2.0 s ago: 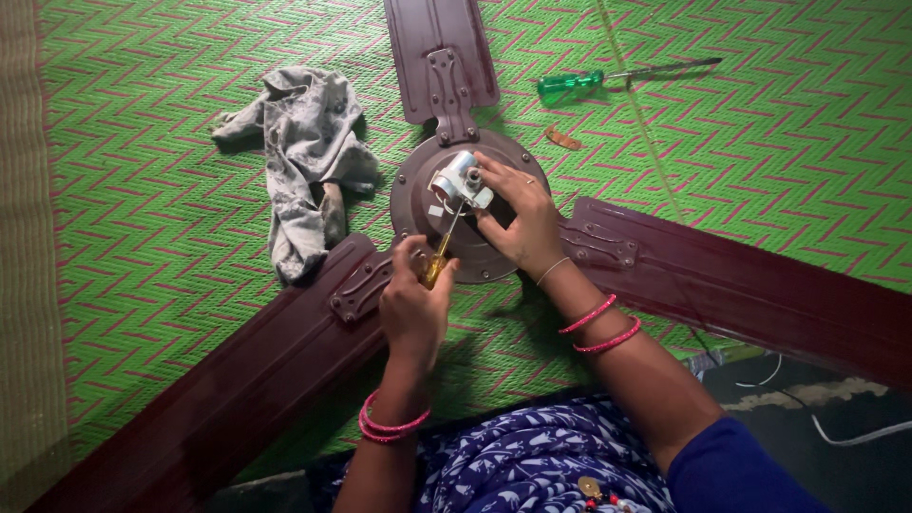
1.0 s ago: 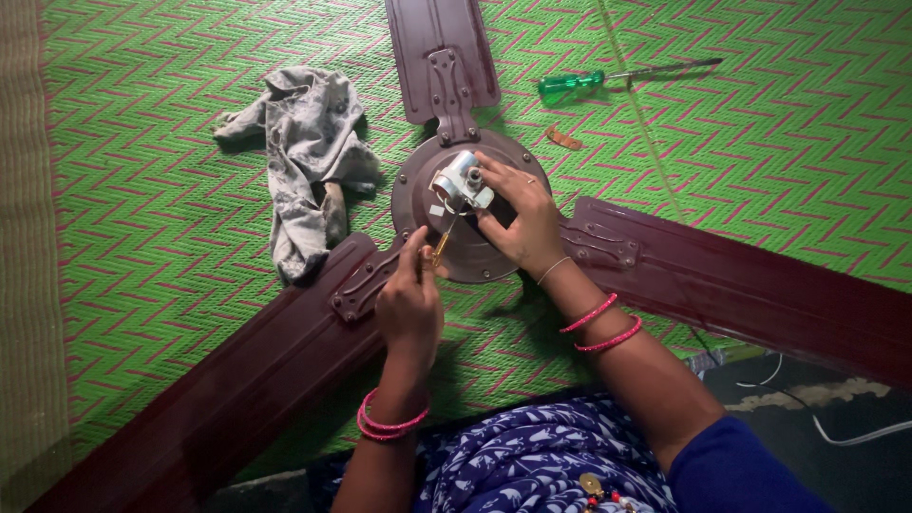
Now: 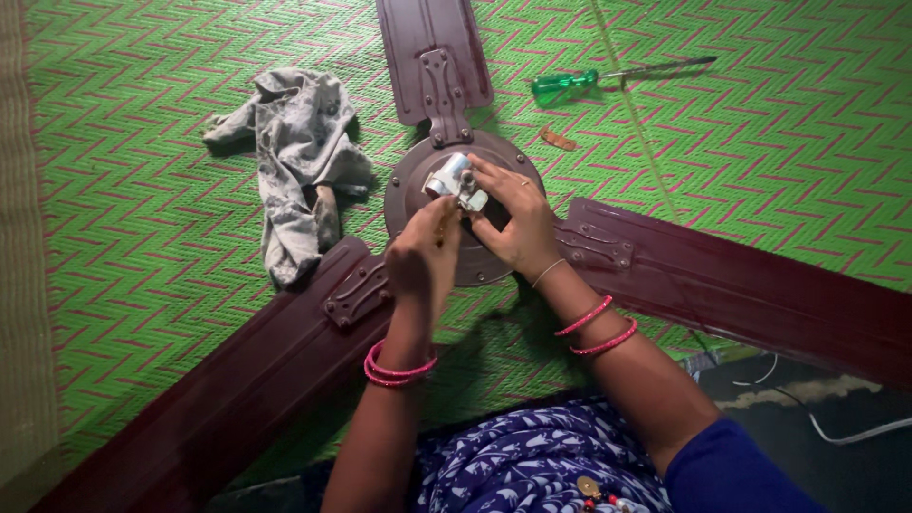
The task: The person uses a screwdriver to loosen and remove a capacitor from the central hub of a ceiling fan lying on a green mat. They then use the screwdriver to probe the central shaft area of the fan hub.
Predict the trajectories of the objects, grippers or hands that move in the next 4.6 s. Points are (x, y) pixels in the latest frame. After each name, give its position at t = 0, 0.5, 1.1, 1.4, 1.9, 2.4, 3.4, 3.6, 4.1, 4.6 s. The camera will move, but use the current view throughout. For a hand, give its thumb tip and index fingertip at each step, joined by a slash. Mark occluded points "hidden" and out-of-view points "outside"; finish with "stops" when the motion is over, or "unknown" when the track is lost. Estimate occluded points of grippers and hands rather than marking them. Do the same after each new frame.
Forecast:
small yellow-handled screwdriver: (446, 225) (458, 217) (465, 222) (436, 223) (453, 225) (465, 219) (424, 229) (416, 229) (433, 242) (434, 239)
left hand: (455, 214)/(446, 199) (458, 214)/(449, 200) (464, 215)/(447, 199) (455, 219)/(435, 208) (459, 214)/(450, 200) (462, 214)/(449, 199) (444, 213)/(437, 208) (434, 214)/(425, 197) (432, 256)/(425, 230) (427, 258)/(430, 230)

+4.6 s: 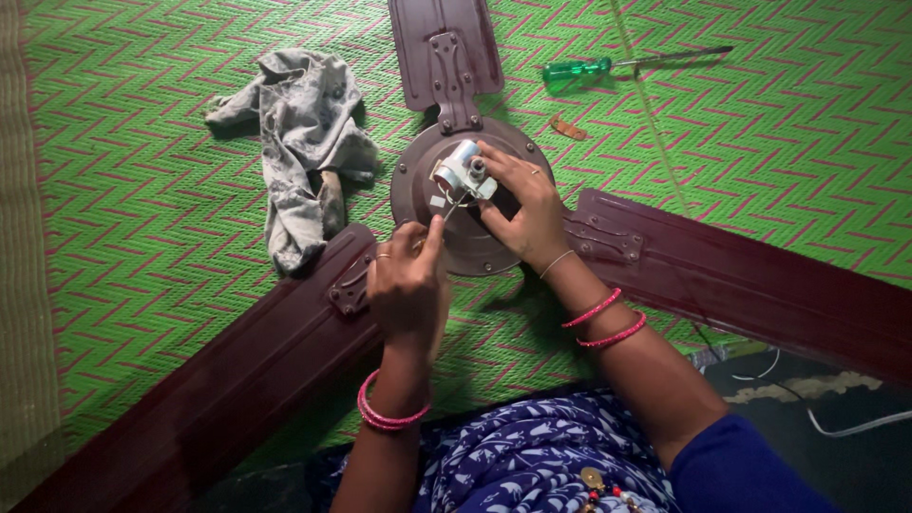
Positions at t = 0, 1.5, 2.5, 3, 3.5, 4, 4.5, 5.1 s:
small yellow-handled screwdriver: (440, 229) (415, 245) (465, 210) (445, 218) (454, 213) stops
left hand: (433, 248)/(437, 219) (440, 232)/(438, 251) (472, 203)/(454, 181) (464, 200)/(443, 177) (464, 195)/(456, 189) (465, 200)/(456, 186) stops

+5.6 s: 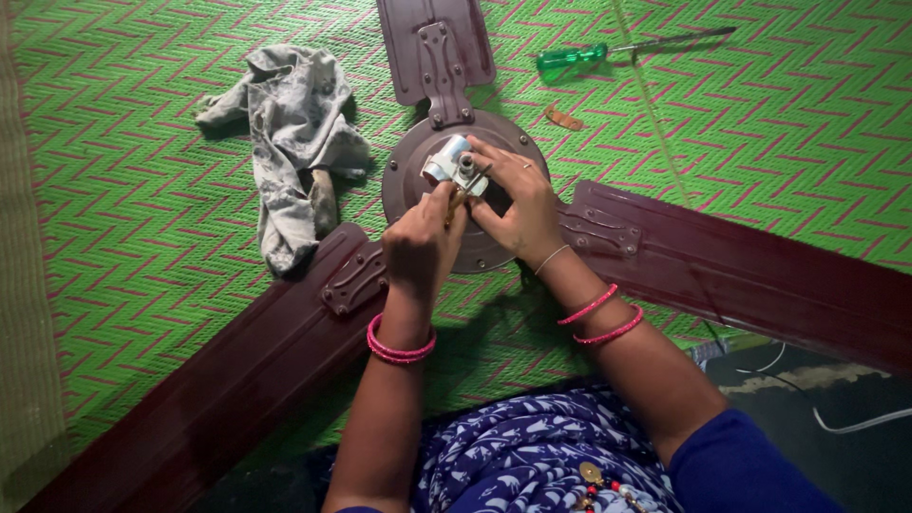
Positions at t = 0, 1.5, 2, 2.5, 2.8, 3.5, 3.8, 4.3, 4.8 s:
small yellow-handled screwdriver: (456, 205) (456, 208) (452, 208) (450, 223) (447, 227) (456, 222) (452, 226) (394, 227) (366, 204)
silver-blue capacitor with white plastic holder: (446, 158) (446, 158) (445, 162) (441, 181) (440, 182) (443, 181) (443, 180) stops
left hand: (461, 200)/(449, 184) (463, 201)/(450, 188) (461, 203)/(449, 193) (461, 217)/(448, 206) (457, 219)/(448, 209) (460, 218)/(450, 206) (462, 217)/(447, 204) (407, 208)/(397, 210) (381, 193)/(361, 174)
right hand: (471, 199)/(467, 154) (470, 199)/(466, 154) (473, 205)/(470, 141) (467, 213)/(469, 141) (470, 230)/(481, 174) (475, 214)/(484, 186) (467, 214)/(485, 186) (480, 212)/(515, 160) (471, 224)/(494, 177)

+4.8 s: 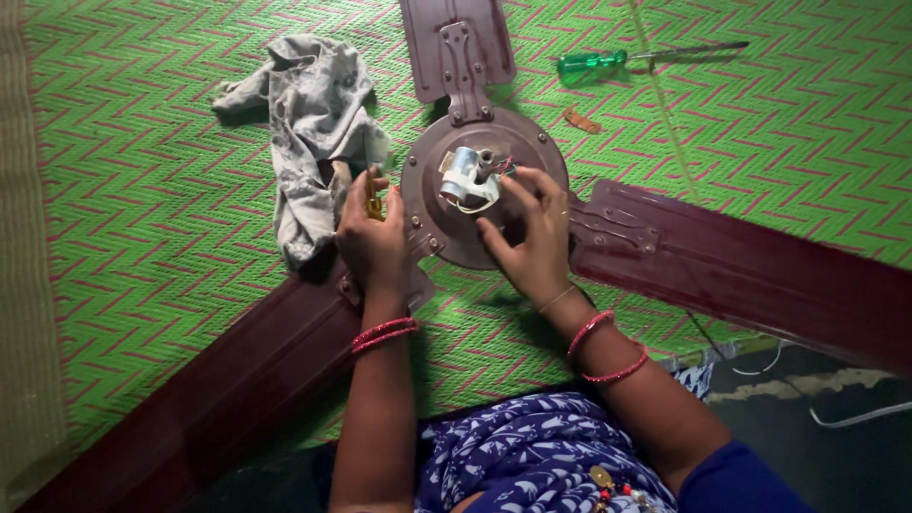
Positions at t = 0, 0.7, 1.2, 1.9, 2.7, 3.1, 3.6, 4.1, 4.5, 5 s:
small yellow-handled screwdriver: (375, 200) (428, 218) (446, 255) (515, 284) (463, 276) (468, 265) (513, 282) (461, 274) (463, 226) (462, 220)
silver-blue capacitor with white plastic holder: (460, 174) (453, 197) (474, 265) (537, 249) (510, 264) (491, 253) (462, 255) (536, 240) (533, 249) (492, 257)
left hand: (391, 189)/(372, 169) (457, 210)/(432, 184) (487, 262)/(461, 242) (521, 292)/(511, 271) (502, 272)/(486, 246) (488, 266)/(472, 240) (499, 289)/(499, 254) (476, 260)/(470, 242) (493, 231)/(483, 221) (484, 230)/(479, 227)
right hand: (480, 222)/(506, 176) (479, 231)/(475, 212) (503, 276)/(503, 244) (553, 252)/(512, 249) (530, 252)/(497, 265) (512, 276)/(504, 258) (507, 248)/(482, 237) (523, 239)/(490, 253) (519, 235)/(489, 250) (500, 250)/(482, 274)

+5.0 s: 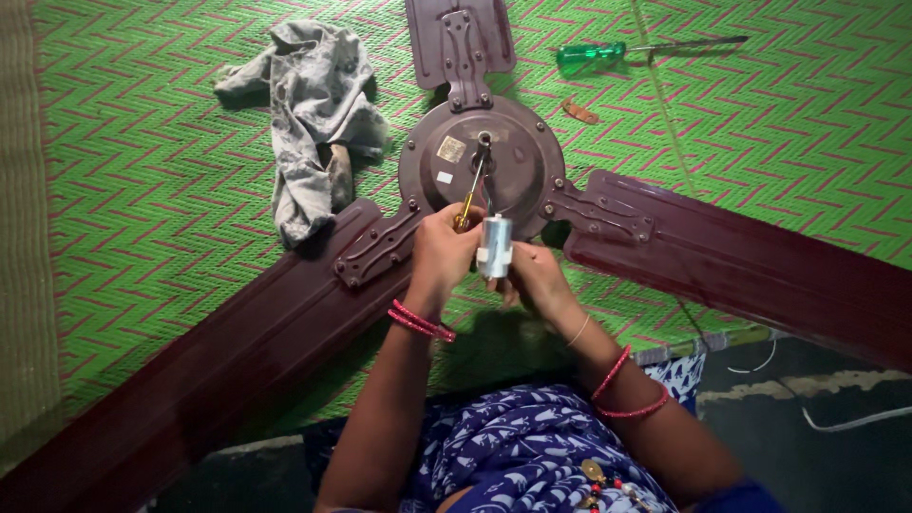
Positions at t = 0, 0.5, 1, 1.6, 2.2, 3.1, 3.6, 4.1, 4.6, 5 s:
small yellow-handled screwdriver: (466, 209) (456, 215) (468, 224) (466, 223) (470, 233) (468, 236) (468, 231) (470, 220) stops
silver-blue capacitor with white plastic holder: (496, 248) (483, 263) (502, 262) (504, 260) (519, 255) (539, 237) (543, 235) (561, 222) stops
left hand: (488, 220)/(483, 217) (488, 228)/(485, 218) (497, 232)/(499, 216) (498, 235)/(496, 224) (489, 248)/(492, 214) (493, 243)/(492, 225) (493, 235)/(496, 224) (497, 227)/(500, 220) stops
right hand: (505, 240)/(485, 265) (511, 200)/(525, 156) (494, 174)/(507, 138) (500, 197)/(499, 158) (555, 207)/(504, 213) (515, 251)/(521, 211) (513, 246)/(529, 202) (525, 234)/(539, 178) stops

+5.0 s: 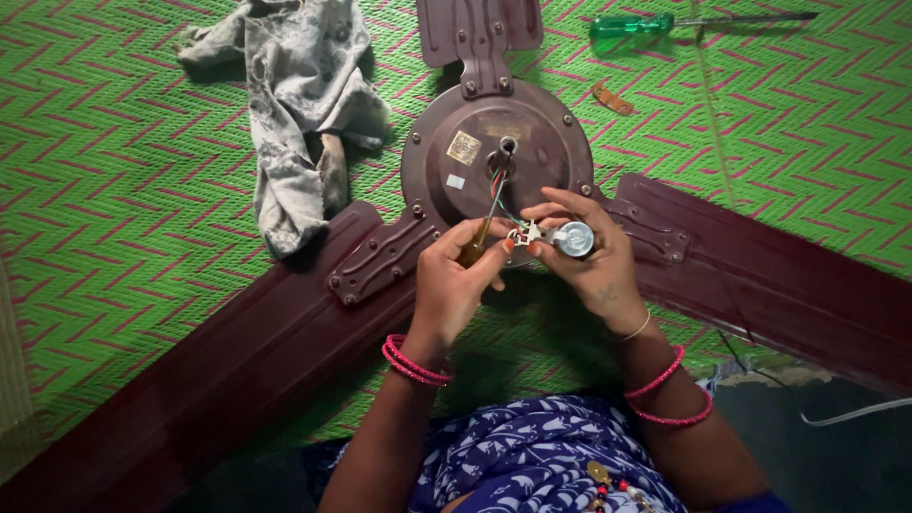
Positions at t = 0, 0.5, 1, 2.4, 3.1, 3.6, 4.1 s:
silver-blue capacitor with white plastic holder: (573, 239) (568, 241) (564, 242) (544, 234) (537, 228) (537, 238) (532, 247)
left hand: (508, 242)/(511, 234) (505, 242)/(507, 225) (505, 243)/(504, 228) (509, 241)/(497, 209) stops
right hand: (531, 250)/(546, 192) (530, 251)/(542, 192) (529, 251)/(540, 195) (566, 213)/(538, 202) (521, 267)/(541, 201) (523, 275)/(542, 211) (514, 283)/(541, 223)

